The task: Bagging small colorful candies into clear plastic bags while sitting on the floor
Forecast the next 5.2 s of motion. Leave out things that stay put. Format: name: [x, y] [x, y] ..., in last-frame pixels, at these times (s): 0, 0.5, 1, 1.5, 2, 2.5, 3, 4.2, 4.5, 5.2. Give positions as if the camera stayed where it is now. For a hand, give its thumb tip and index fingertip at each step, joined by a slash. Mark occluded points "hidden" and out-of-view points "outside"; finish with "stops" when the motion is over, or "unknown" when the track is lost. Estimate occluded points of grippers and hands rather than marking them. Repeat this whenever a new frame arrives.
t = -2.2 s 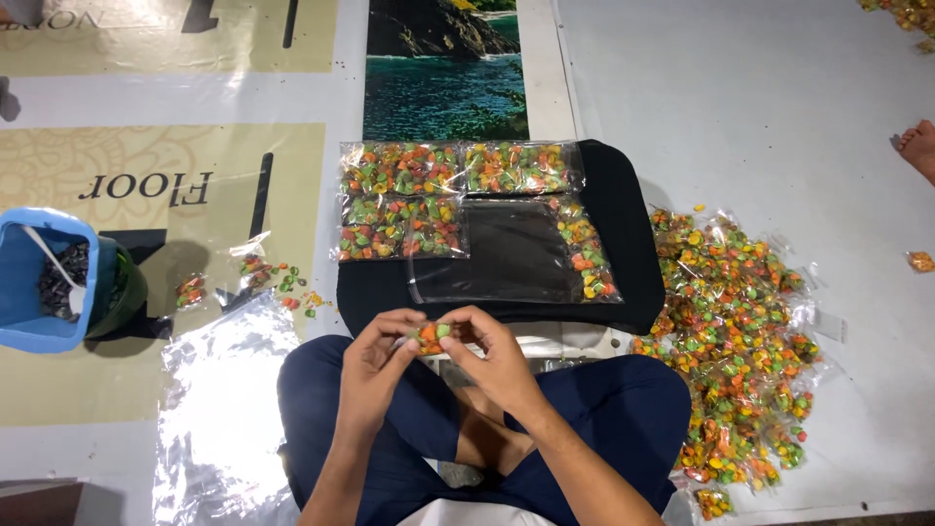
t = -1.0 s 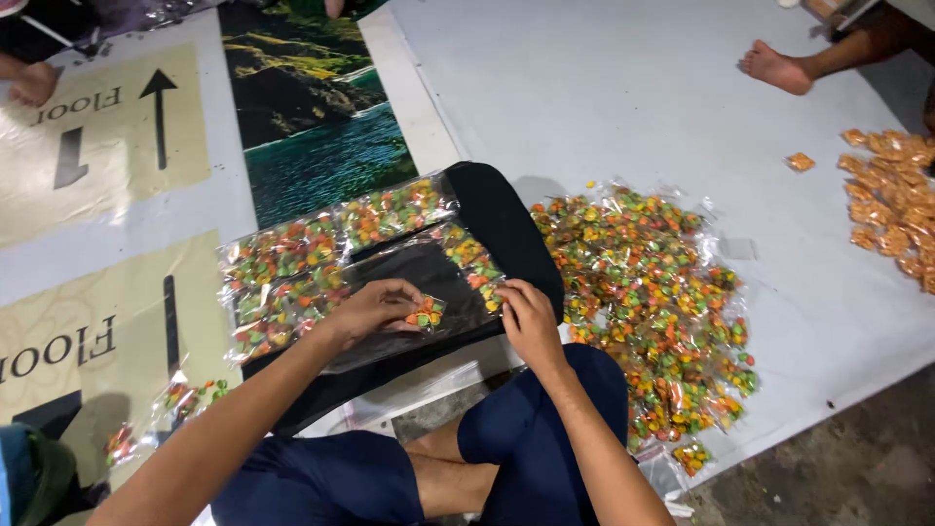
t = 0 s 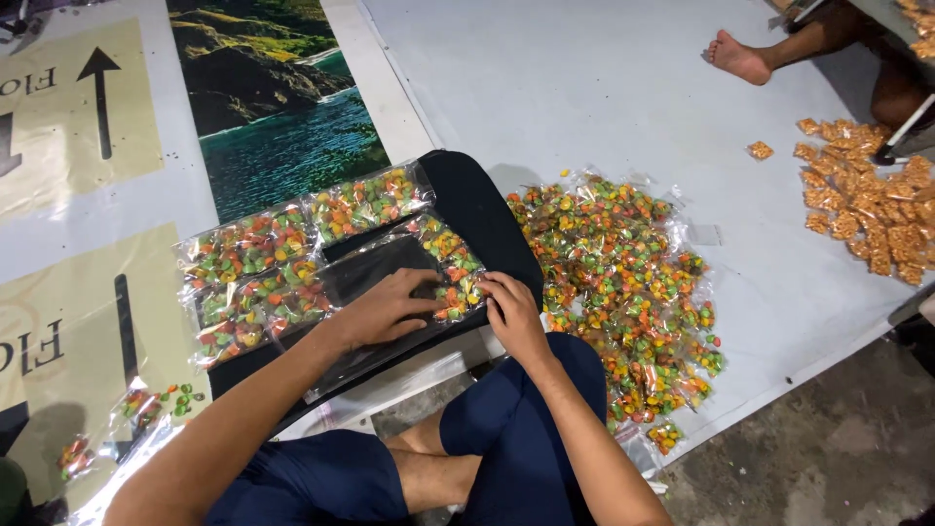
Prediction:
small packet of colorful candies: hidden hidden hidden hidden [677, 324] [546, 324] [434, 377] [360, 395] [365, 395] [367, 368]
left hand: [428, 322]/[446, 307] [428, 330]/[452, 309] [370, 317]/[406, 310] [297, 366]/[324, 355] [269, 388]/[282, 373] [424, 396]/[432, 361] [440, 360]/[441, 348] [351, 381]/[357, 376] [346, 378]/[331, 348] [363, 381]/[351, 352]
right hand: [489, 300]/[476, 284] [490, 300]/[477, 282] [566, 290]/[561, 279] [668, 329]/[664, 331] [678, 314]/[668, 313] [567, 308]/[547, 297] [453, 349]/[427, 321] [374, 376]/[371, 361] [370, 376]/[373, 382] [381, 344]/[382, 359]

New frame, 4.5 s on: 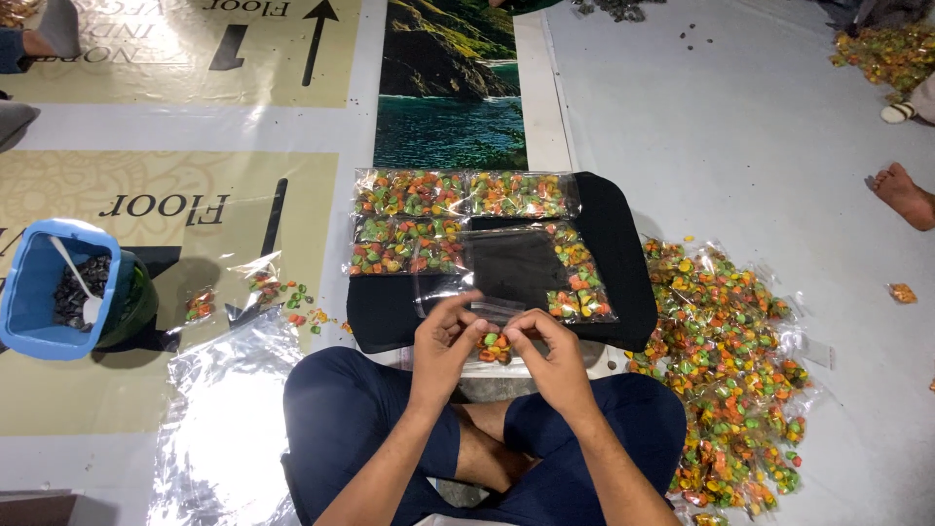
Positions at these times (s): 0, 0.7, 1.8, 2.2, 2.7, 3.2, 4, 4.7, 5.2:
large clear plastic bag: [514, 272] [514, 272] [514, 272] [514, 272] [503, 275] [497, 279] [498, 277] [514, 284] [513, 279]
small packet of colorful candies: [495, 345] [512, 321] [463, 342] [440, 341] [421, 290] [511, 290] [553, 277] stops
left hand: [484, 324]/[480, 295] [508, 330]/[510, 301] [468, 359]/[464, 326] [440, 354]/[426, 320] [416, 286]/[414, 276] [505, 280]/[516, 275] [542, 285]/[554, 268] [534, 284]/[549, 262] [458, 303]/[465, 288]
right hand: [507, 330]/[506, 337] [531, 307]/[527, 320] [474, 355]/[475, 328] [455, 345]/[456, 329] [572, 289]/[569, 276] [582, 302]/[580, 289] [586, 304]/[580, 294] [657, 317]/[652, 309] [682, 344]/[696, 342]

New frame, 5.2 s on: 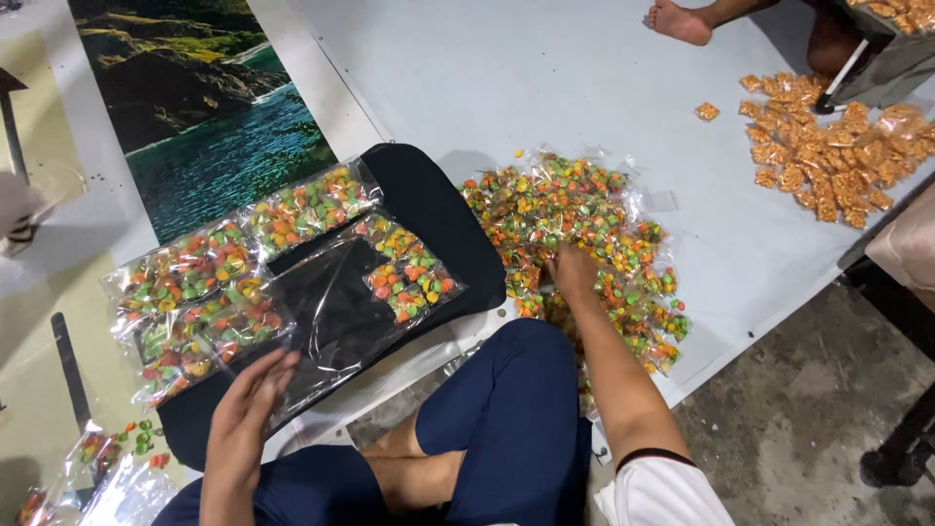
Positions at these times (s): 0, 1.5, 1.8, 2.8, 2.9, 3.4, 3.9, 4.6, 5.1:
small packet of colorful candies: hidden [370, 403] [332, 435] [287, 448] [279, 444] [206, 401] [288, 332] [370, 259] [378, 257]
left hand: [273, 381]/[281, 353] [383, 421]/[375, 388] [329, 447]/[333, 420] [281, 467]/[281, 449] [276, 462]/[269, 457] [188, 413]/[183, 422] [285, 338]/[282, 327] [366, 274]/[364, 261] [373, 277]/[367, 270]
right hand: [548, 261]/[558, 253] [383, 394]/[375, 379] [343, 423]/[332, 392] [290, 455]/[282, 437] [295, 453]/[281, 431] [390, 309]/[378, 304] [421, 281]/[415, 269] stops

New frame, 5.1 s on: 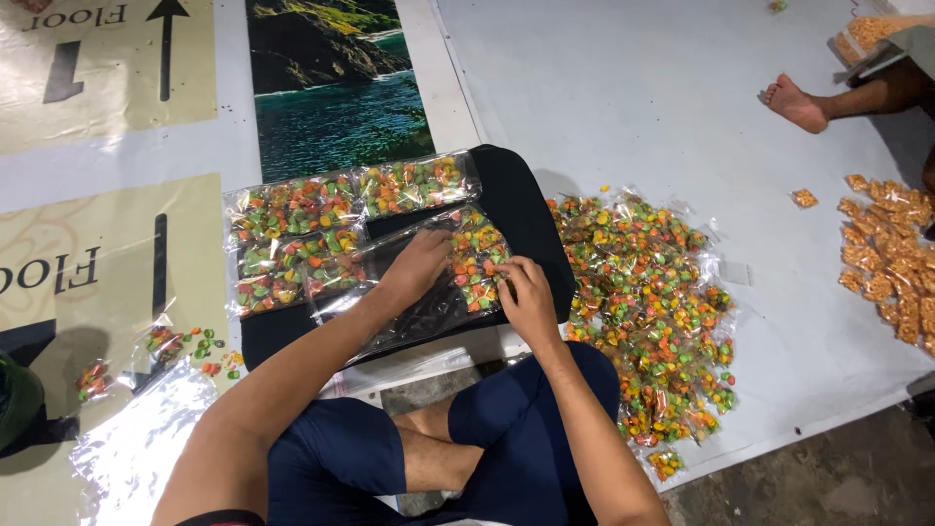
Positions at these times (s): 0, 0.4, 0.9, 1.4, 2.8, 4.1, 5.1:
small packet of colorful candies: hidden hidden hidden hidden [534, 315] [407, 345] [391, 366]
left hand: [451, 262]/[448, 254] [457, 280]/[460, 254] [448, 279]/[456, 249] [324, 335]/[337, 318] [466, 373]/[467, 343] [400, 347]/[395, 324] [365, 347]/[339, 330]
right hand: [502, 281]/[497, 270] [506, 282]/[499, 270] [579, 260]/[572, 254] [617, 292]/[615, 268] [549, 317]/[535, 292] [418, 334]/[426, 335] [405, 348]/[406, 349]

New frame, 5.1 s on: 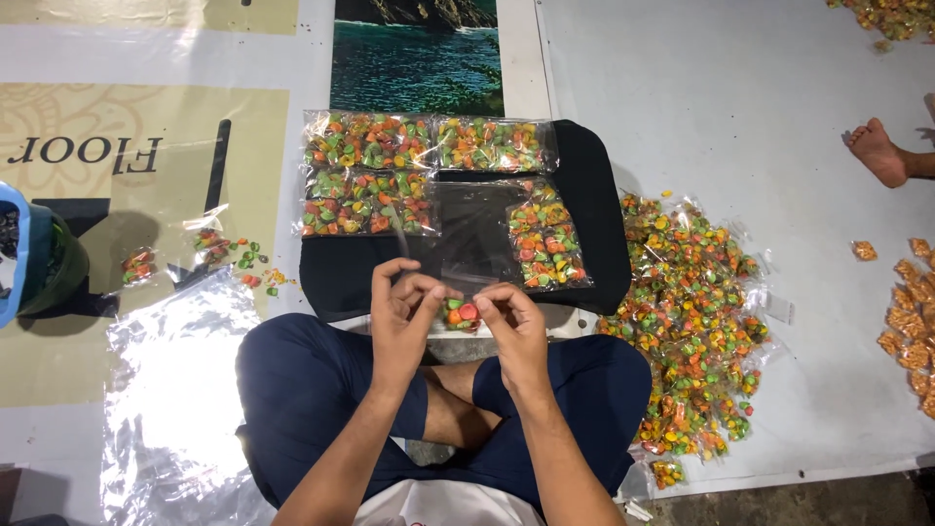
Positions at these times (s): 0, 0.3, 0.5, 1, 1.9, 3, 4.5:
small packet of colorful candies: [460, 313] [469, 313] [468, 315] [466, 320] [464, 329] [451, 318] [511, 197]
left hand: [440, 288]/[419, 266] [456, 310]/[456, 312] [455, 309]/[463, 302] [452, 322]/[457, 301] [463, 336]/[459, 312] [443, 337]/[435, 309] [507, 206]/[512, 197]
right hand: [476, 298]/[475, 300] [485, 295]/[482, 294] [488, 297]/[507, 268] [472, 332]/[475, 300] [473, 337]/[472, 319] [453, 334]/[472, 291] [557, 270]/[554, 260]

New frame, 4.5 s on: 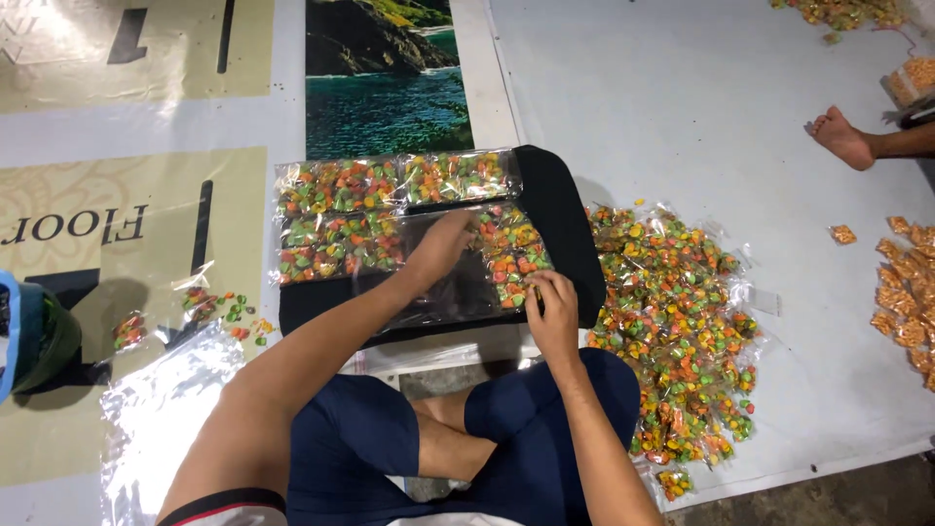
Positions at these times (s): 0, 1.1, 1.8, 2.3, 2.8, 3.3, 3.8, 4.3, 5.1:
large clear plastic bag: [456, 267] [450, 269] [450, 271] [454, 272] [492, 327] [511, 324] [514, 316] [517, 311] [518, 291]
small packet of colorful candies: [511, 294] [511, 294] [511, 294] [513, 294] [540, 303] [547, 305] [547, 304] [548, 300] hidden
small packet of colorful candies: [503, 267] [503, 267] [503, 267] [501, 270] [516, 285] [522, 289] [523, 291] [522, 291] hidden
small packet of colorful candies: [494, 244] [494, 244] [494, 244] [490, 248] [493, 268] [500, 274] [497, 278] [495, 281] hidden
small packet of colorful candies: [476, 225] [489, 224] [485, 224] [479, 230] [473, 256] [482, 261] [474, 267] [471, 272] hidden
left hand: [474, 235]/[478, 225] [476, 251]/[489, 233] [453, 260]/[486, 234] [402, 343]/[423, 342] [359, 310]/[375, 301] [462, 297]/[470, 301] [438, 303]/[435, 300] [446, 302]/[442, 301] [460, 298]/[454, 304]
right hand: [528, 291]/[524, 281] [531, 293]/[525, 287] [529, 300]/[525, 284] [470, 320]/[472, 305] [542, 348]/[530, 333] [550, 352]/[536, 334] [560, 350]/[546, 336] [549, 336]/[543, 327] [569, 322]/[563, 319]

